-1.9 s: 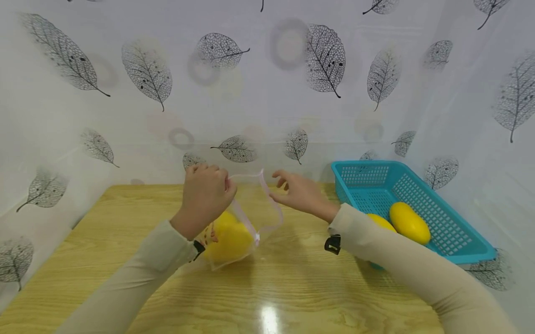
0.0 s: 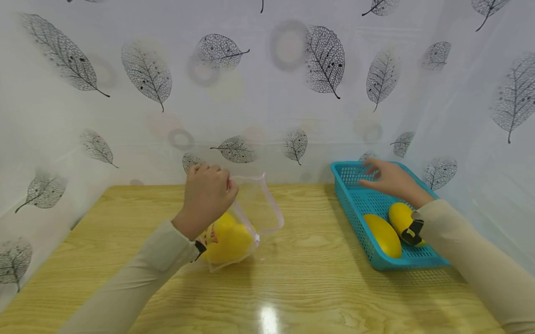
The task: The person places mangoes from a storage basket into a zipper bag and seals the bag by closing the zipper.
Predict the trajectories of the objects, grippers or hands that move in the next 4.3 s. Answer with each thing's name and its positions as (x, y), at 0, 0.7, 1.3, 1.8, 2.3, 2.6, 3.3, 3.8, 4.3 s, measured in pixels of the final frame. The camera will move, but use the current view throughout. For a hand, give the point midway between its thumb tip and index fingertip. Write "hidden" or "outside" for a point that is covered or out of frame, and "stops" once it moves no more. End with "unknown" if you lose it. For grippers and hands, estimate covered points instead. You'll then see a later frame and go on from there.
yellow mango: (405, 222) (405, 222) (405, 222) (405, 222) (409, 223) (404, 218) (402, 217) (399, 214) (395, 212)
left hand: (225, 187) (226, 187) (226, 187) (226, 187) (227, 188) (231, 193) (230, 201) (232, 198) (229, 196)
right hand: (361, 174) (384, 186) (395, 197) (403, 208) (405, 217) (399, 212) stops

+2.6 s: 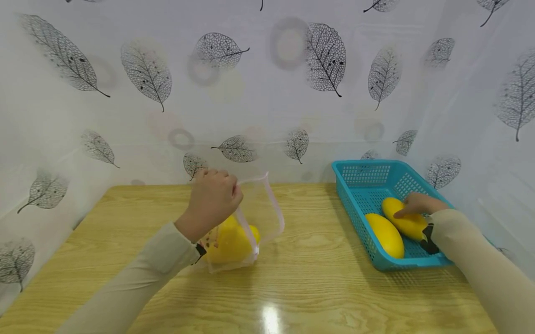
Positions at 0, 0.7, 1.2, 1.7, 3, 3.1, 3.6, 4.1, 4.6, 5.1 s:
yellow mango: (406, 219) (403, 217) (400, 214) (397, 212) (390, 207) (389, 206) (388, 194) (376, 181) (363, 176) (352, 175)
right hand: (402, 212) (400, 214) (400, 214) (400, 213) (390, 208) (389, 207) (392, 198) (382, 187) (371, 181) (361, 179)

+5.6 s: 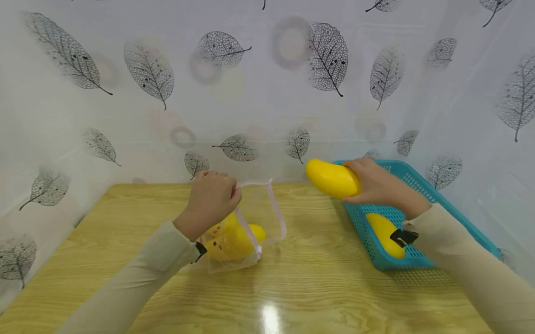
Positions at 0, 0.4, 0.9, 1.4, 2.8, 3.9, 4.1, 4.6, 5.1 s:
yellow mango: (334, 179) (315, 189) (291, 204) (274, 212) (258, 213) (242, 210) (243, 211) (243, 210) (240, 208)
left hand: (230, 194) (230, 193) (230, 193) (233, 193) (236, 194) (234, 190) (234, 189) (233, 189) (227, 184)
right hand: (343, 183) (325, 193) (302, 207) (286, 215) (266, 216) (270, 215) (274, 212) (284, 223) (286, 232)

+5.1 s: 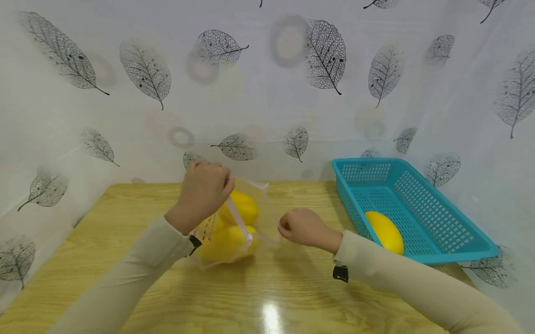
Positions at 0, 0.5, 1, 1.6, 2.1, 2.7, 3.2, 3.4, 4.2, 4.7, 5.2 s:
clear zipper bag with pink seal: (232, 224) (225, 210) (226, 202) (228, 208) (222, 201) (228, 209) (233, 215) stops
yellow mango: (238, 208) (227, 190) (232, 187) (235, 192) (227, 187) (234, 194) (237, 198) stops
left hand: (225, 184) (202, 162) (200, 155) (202, 175) (198, 158) (206, 175) (217, 180) (218, 180) (222, 184) (224, 181) (226, 177)
right hand: (285, 231) (270, 201) (257, 182) (255, 183) (260, 189) (280, 204) (283, 201) (288, 193) (329, 182) (348, 181) (354, 192)

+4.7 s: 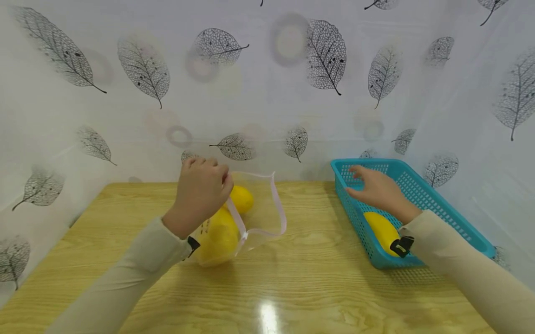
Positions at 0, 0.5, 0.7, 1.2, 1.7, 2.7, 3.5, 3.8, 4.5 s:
right hand: (348, 181) (353, 192) (353, 198) (353, 203) (359, 203) (371, 217) (364, 219) (369, 223) (369, 220)

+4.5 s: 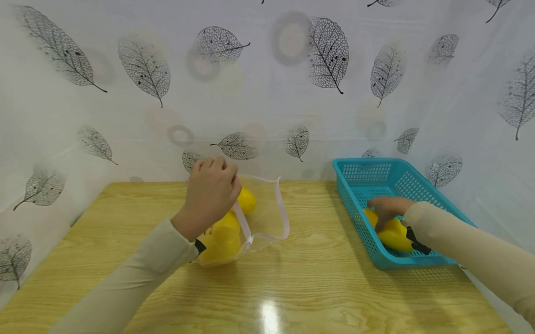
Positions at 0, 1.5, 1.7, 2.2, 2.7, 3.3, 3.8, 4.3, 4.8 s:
yellow mango: (390, 232) (388, 217) (389, 217) (389, 216) (389, 216) (388, 217) (387, 216) (385, 204) (380, 194)
right hand: (372, 220) (383, 213) (384, 214) (395, 217) (390, 217) (386, 217) (385, 217) (387, 205) (384, 194)

